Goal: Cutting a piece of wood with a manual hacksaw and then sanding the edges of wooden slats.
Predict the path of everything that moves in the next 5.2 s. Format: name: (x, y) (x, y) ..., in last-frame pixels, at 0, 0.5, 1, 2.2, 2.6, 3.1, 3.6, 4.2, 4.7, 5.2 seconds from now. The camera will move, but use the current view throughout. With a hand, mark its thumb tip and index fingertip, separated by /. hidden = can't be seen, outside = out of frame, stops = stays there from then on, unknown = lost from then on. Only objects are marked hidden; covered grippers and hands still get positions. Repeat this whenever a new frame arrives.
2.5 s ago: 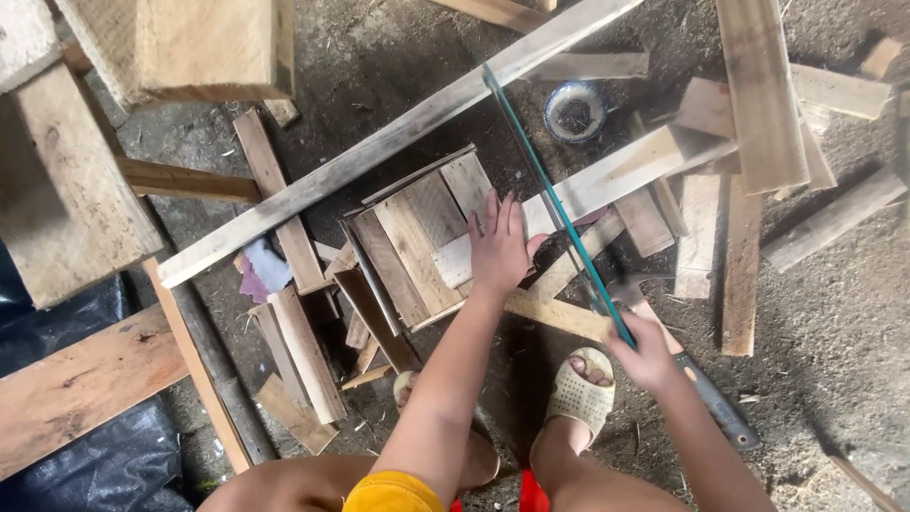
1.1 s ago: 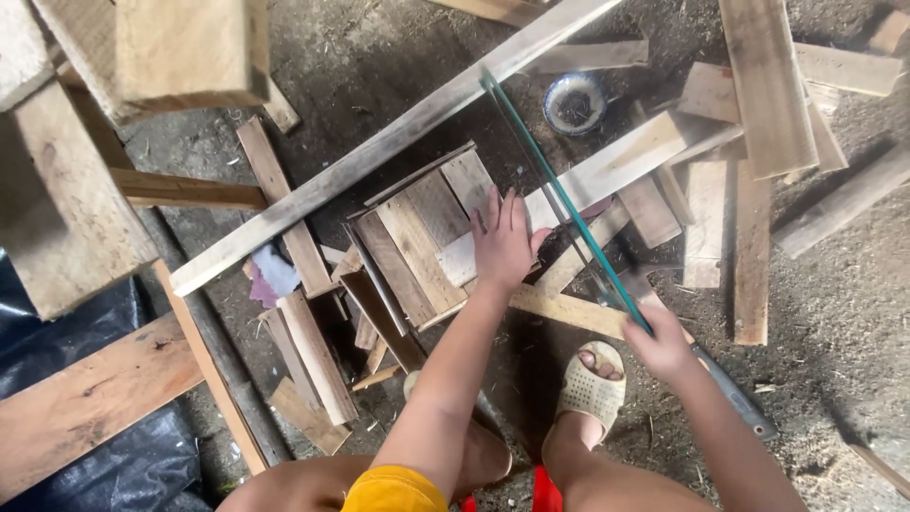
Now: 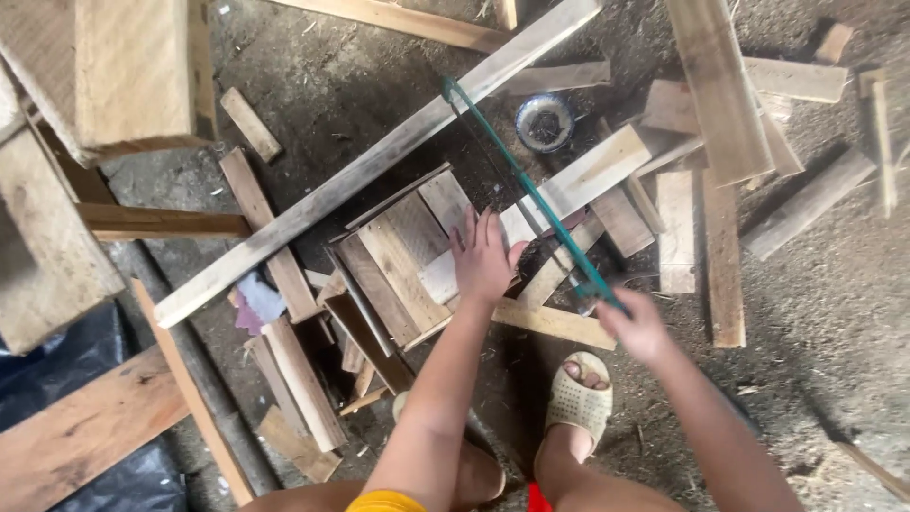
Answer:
teal hacksaw: (535, 199) (550, 230) (577, 272) (539, 236) (547, 242) (556, 240) (570, 262) (533, 216) (566, 273) (536, 229)
right hand: (595, 309)/(602, 328) (605, 348)/(613, 364) (637, 388)/(636, 397) (601, 350)/(600, 353) (603, 359)/(604, 367) (612, 348)/(611, 355) (626, 377)/(628, 385) (588, 321)/(593, 333) (622, 387)/(629, 403) (594, 337)/(599, 347)

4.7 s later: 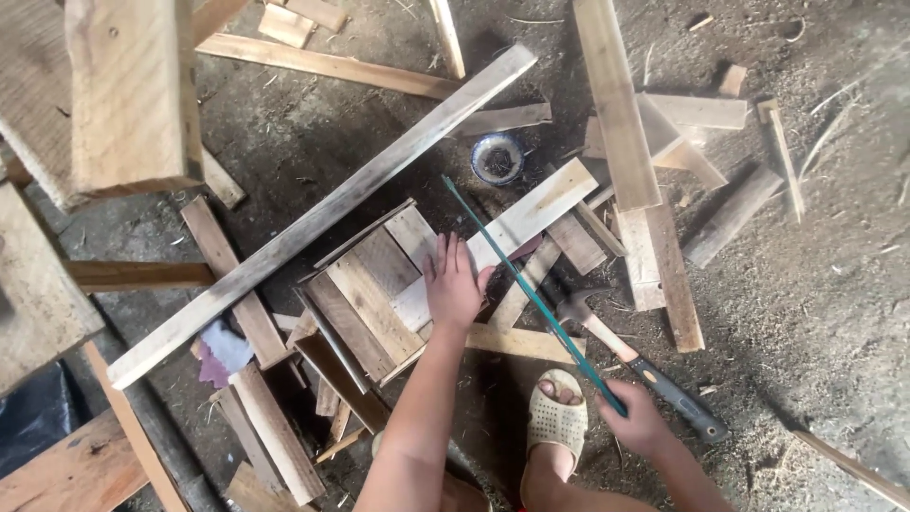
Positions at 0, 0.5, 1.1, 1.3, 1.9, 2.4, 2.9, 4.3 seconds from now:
teal hacksaw: (533, 297) (501, 257) (539, 290) (491, 233) (536, 283) (534, 286) (491, 230) (540, 290)
right hand: (596, 402)/(605, 417) (565, 356)/(571, 364) (604, 393)/(598, 395) (553, 327)/(548, 331) (603, 382)/(601, 389) (600, 384)/(604, 400) (555, 330)/(561, 337) (606, 392)/(604, 399)

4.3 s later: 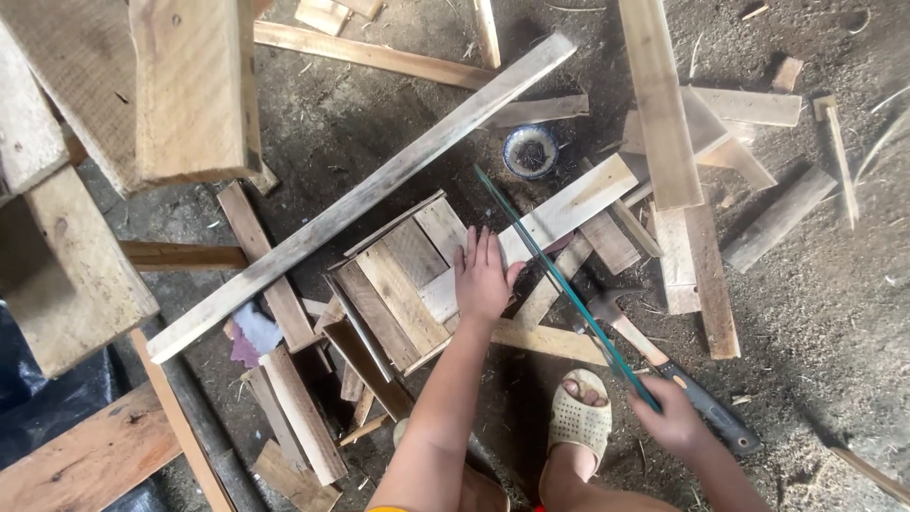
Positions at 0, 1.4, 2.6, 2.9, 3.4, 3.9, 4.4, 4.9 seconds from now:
teal hacksaw: (566, 290) (582, 320) (520, 228) (583, 323) (517, 219) (566, 295) (540, 254) (513, 214)
right hand: (630, 398)/(628, 405) (641, 435)/(639, 441) (576, 336)/(572, 336) (645, 441)/(645, 444) (566, 322)/(575, 332) (626, 408)/(640, 425) (604, 374)/(604, 377) (568, 324)/(569, 325)

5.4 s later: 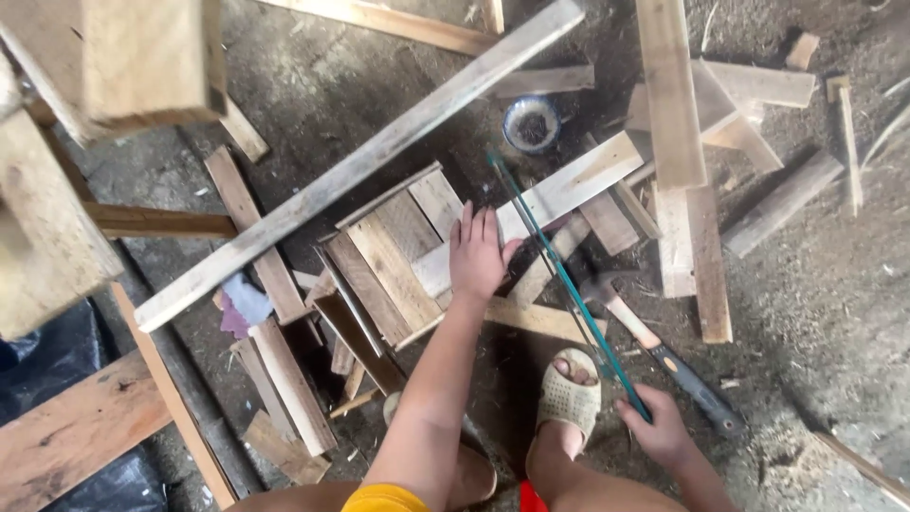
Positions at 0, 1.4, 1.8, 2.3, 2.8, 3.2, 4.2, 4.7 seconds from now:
teal hacksaw: (567, 284) (523, 202) (564, 273) (559, 268) (522, 194) (575, 296) (527, 196) (623, 203)
right hand: (622, 409)/(620, 410) (566, 305)/(571, 320) (617, 386)/(614, 390) (614, 389)/(613, 393) (573, 307)/(575, 318) (631, 410)/(640, 433) (578, 310)/(581, 324) (636, 329)/(634, 350)

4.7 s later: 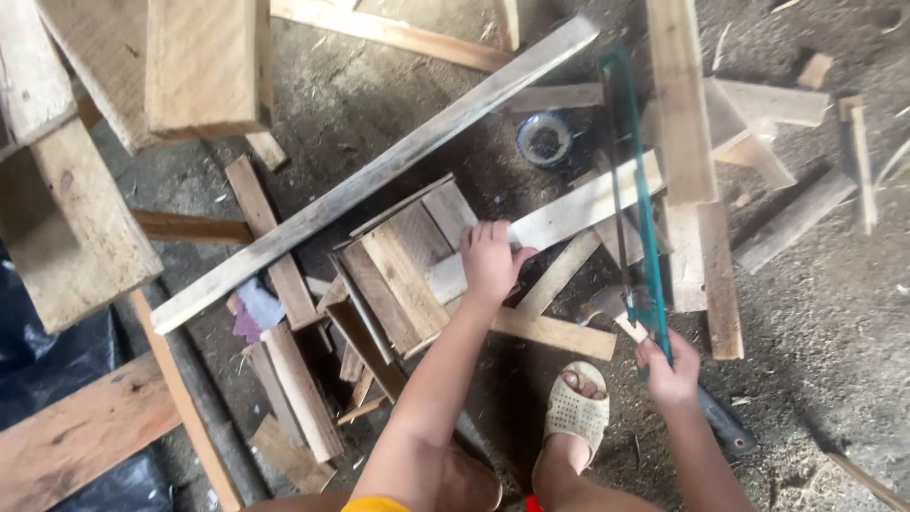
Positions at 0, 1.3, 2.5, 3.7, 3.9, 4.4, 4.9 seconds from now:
teal hacksaw: (637, 213) (695, 193) (681, 226) (659, 230) stops
pale wooden slat: (547, 225) (509, 242) (426, 281) stops
dark maroon sandpaper piece: hidden hidden hidden (469, 321) (472, 253) (547, 273) (527, 272)
left hand: (532, 250)/(507, 230) (483, 250)/(480, 238) (567, 221)/(568, 215) (406, 339)/(400, 308) (268, 407)/(249, 385) (298, 458)/(290, 473) (324, 456)/(283, 473)
right hand: (648, 339)/(646, 359) (685, 338)/(680, 359) (673, 347)/(697, 351) (477, 347)/(483, 338) (496, 314)/(467, 286) (546, 296)/(551, 272) (517, 298)/(531, 280)

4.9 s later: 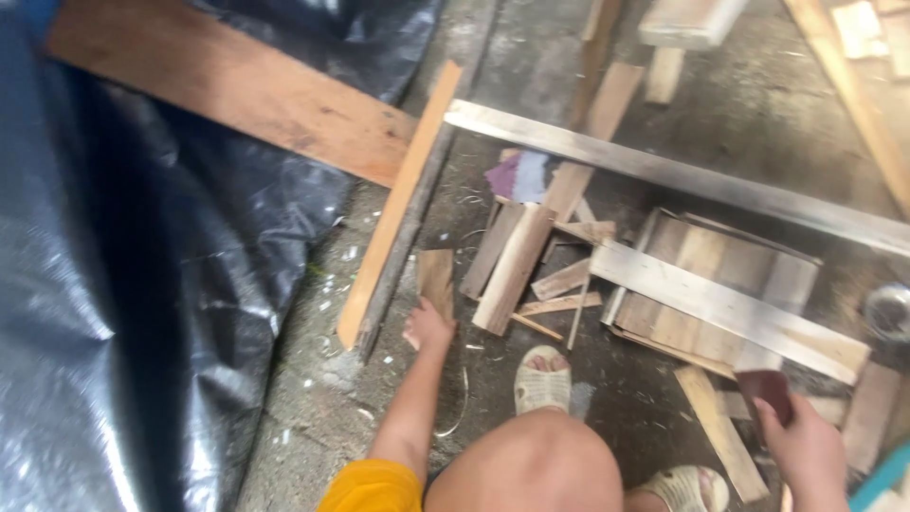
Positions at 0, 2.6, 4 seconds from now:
dark maroon sandpaper piece: (765, 395) (717, 328) (738, 310)
left hand: (453, 322)/(417, 299) (677, 377)/(684, 309) (675, 382)/(685, 313)
right hand: (763, 409)/(781, 409) (698, 379)/(709, 338) (726, 343)/(724, 319)

